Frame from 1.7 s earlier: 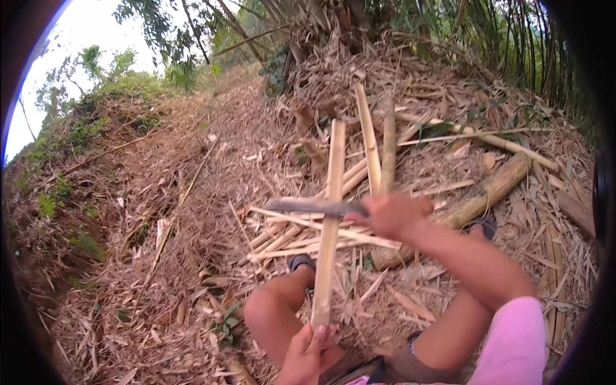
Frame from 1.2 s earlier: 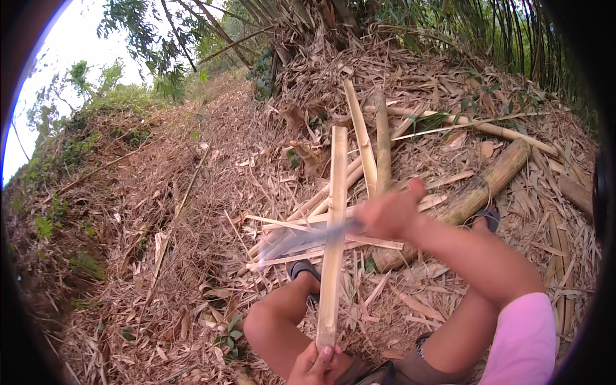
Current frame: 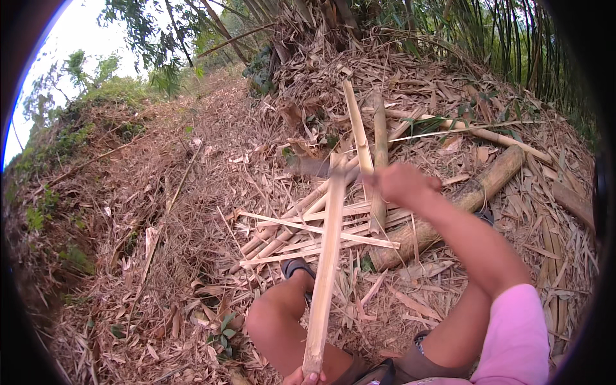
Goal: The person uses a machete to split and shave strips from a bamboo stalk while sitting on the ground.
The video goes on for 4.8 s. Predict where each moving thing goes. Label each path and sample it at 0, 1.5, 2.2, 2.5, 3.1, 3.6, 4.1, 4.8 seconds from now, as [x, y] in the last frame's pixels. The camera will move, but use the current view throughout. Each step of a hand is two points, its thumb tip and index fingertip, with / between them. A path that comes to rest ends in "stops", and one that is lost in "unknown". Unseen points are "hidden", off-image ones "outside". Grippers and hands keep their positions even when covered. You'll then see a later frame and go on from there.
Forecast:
machete: [345, 171] [312, 312] [323, 266] [344, 174] [317, 298] [362, 164] [355, 157] [390, 135]
long flat bamboo strip: [327, 268] [321, 264] [322, 251] [329, 263] [320, 251] [337, 266] [341, 267] [346, 269]
left hand: [318, 373]/[324, 377] [312, 303]/[334, 314] [314, 310]/[337, 315] [314, 320]/[335, 326] [316, 299]/[334, 306] [316, 316]/[339, 328] [322, 325]/[339, 344] [324, 356]/[333, 364]
right hand: [363, 178]/[388, 185] [331, 321]/[363, 286] [344, 274]/[379, 244] [380, 184]/[404, 182] [333, 305]/[366, 270] [382, 182]/[408, 192] [371, 191]/[397, 192] [399, 154]/[421, 166]

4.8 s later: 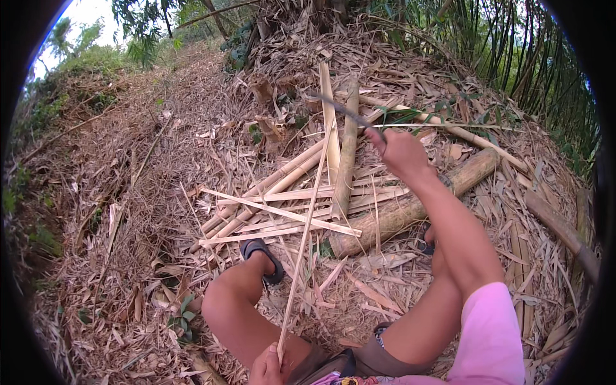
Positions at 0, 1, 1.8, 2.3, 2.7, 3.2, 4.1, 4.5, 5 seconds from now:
machete: [358, 119] [263, 294] [268, 293] [279, 255] [267, 237] [296, 196] [331, 160] [280, 234] [288, 253]
long flat bamboo strip: [300, 255] [275, 246] [279, 250] [274, 251] [273, 247] [293, 257] [279, 258] [285, 227] [297, 234]
left hand: [278, 346]/[288, 354] [269, 284]/[281, 289] [269, 299]/[288, 312] [268, 294]/[286, 304] [264, 292]/[283, 305] [270, 332]/[283, 346] [268, 297]/[283, 292] [274, 240]/[297, 236] [289, 257]/[305, 242]
right hand: [365, 139]/[387, 155] [283, 302]/[315, 268] [291, 298]/[326, 266] [302, 268]/[336, 241] [295, 258]/[333, 237] [317, 201]/[342, 189] [346, 174]/[359, 202] [304, 250]/[336, 243] [304, 268]/[339, 252]

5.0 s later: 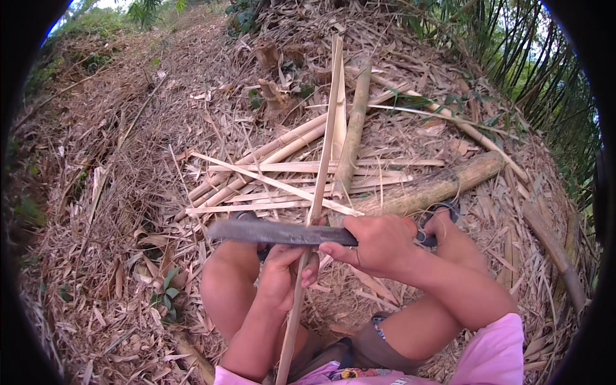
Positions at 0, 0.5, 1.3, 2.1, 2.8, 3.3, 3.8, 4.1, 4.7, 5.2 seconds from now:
machete: [303, 235] [322, 175] [310, 218] [317, 202] [312, 239] [353, 155] [319, 233] [321, 213] [318, 237] [315, 228]
long flat bamboo strip: [314, 214] [319, 229] [318, 226] [319, 225] [317, 218] [321, 229] [314, 219] [320, 226] [325, 219] [324, 214]
left hand: [303, 239]/[320, 223] [315, 243]/[302, 234] [320, 266]/[322, 272] [318, 261]/[321, 272] [316, 264]/[318, 282] [320, 263]/[316, 280] [322, 254]/[315, 253] [323, 256]/[313, 252] [327, 253]/[317, 252] [326, 257]/[316, 258]
right hand: [322, 254]/[358, 237] [318, 225]/[331, 239] [323, 233]/[360, 221] [329, 227]/[366, 213] [334, 241]/[369, 220] [356, 198]/[383, 198] [332, 235]/[366, 220] [333, 229]/[367, 217] [335, 232]/[368, 217] [338, 224]/[374, 210]

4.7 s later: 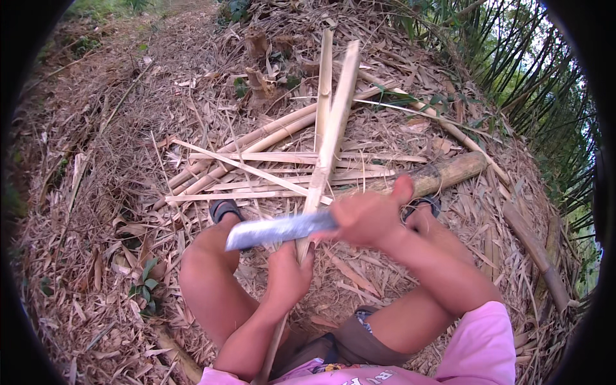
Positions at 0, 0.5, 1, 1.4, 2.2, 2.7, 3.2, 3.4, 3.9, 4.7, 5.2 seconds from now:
machete: [303, 225] [301, 216] [305, 216] [325, 176] [330, 151] [316, 157] [357, 196] [360, 239] [313, 265] [286, 301] [292, 305]
long flat bamboo strip: [311, 207] [310, 203] [313, 203] [305, 212] [316, 198] [316, 199] [216, 185] [220, 192] [244, 227] [189, 224] [217, 242]
left hand: [313, 242]/[302, 241] [311, 246]/[301, 247] [306, 249]/[297, 245] [305, 244]/[298, 242] [312, 251]/[301, 253] [314, 249]/[312, 258] [216, 212]/[247, 231] [220, 201]/[246, 220] [237, 214]/[261, 237] [182, 302]/[212, 322] [203, 341]/[231, 350]
right hand: [321, 221]/[354, 206] [324, 212]/[360, 200] [324, 213]/[358, 202] [335, 192]/[367, 183] [345, 167]/[371, 175] [339, 187]/[345, 202] [347, 222]/[350, 237] [348, 263]/[348, 274] [305, 299]/[307, 309] [275, 330]/[271, 336] [281, 351]/[275, 357]

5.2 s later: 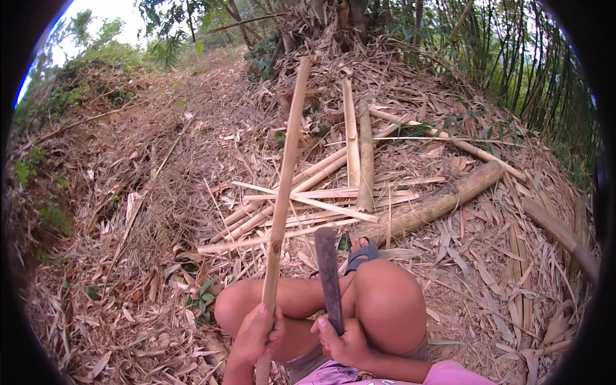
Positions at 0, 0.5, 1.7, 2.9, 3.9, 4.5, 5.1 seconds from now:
machete: [330, 284] [332, 278] [334, 249] [330, 278] [319, 275] [323, 275] [326, 259]
long flat bamboo strip: [278, 231] [298, 234] [341, 246] [343, 251] [337, 244] [329, 245] [327, 246]
left hand: [261, 302]/[281, 317] [282, 295]/[295, 309] [318, 273]/[335, 287] [331, 274]/[337, 298] [324, 271]/[334, 293] [322, 276]/[326, 290] [317, 276]/[325, 294]
right hand: [320, 322]/[315, 332] [330, 309]/[325, 316] [328, 280]/[344, 284] [347, 277]/[371, 268] [337, 266]/[360, 257] [340, 267]/[361, 257] [341, 262]/[363, 254]

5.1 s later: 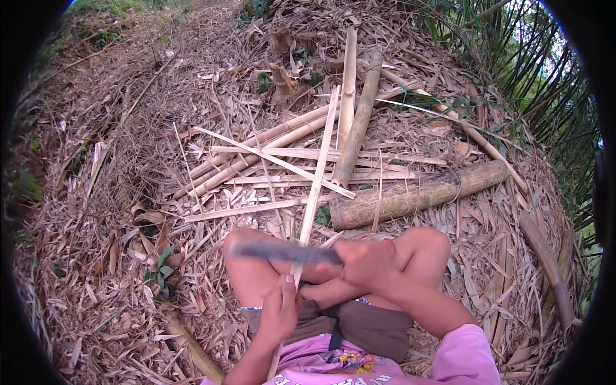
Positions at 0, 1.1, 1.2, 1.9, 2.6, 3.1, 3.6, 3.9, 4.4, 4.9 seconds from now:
machete: [300, 254] [314, 222] [297, 265] [324, 210] [318, 210] [319, 206] [328, 194] [335, 172] [320, 201] [374, 124]
long flat bamboo strip: [304, 239] [314, 239] [317, 237] [321, 246] [314, 246] [311, 245] [318, 247] [315, 246] [308, 245] [321, 246]
left hand: [287, 279]/[296, 299] [296, 283]/[303, 299] [296, 283]/[302, 301] [296, 291]/[304, 311] [315, 305]/[310, 307] [312, 313]/[307, 309] [310, 326]/[301, 321] [307, 330]/[302, 317] [308, 322]/[296, 325] [304, 338]/[300, 329]
right hand: [320, 264]/[348, 253] [330, 247]/[356, 239] [323, 260]/[349, 249] [338, 229]/[365, 225] [334, 230]/[361, 222] [337, 224]/[365, 213] [345, 211]/[367, 204] [351, 189]/[371, 196] [348, 199]/[370, 198] [383, 145]/[396, 165]

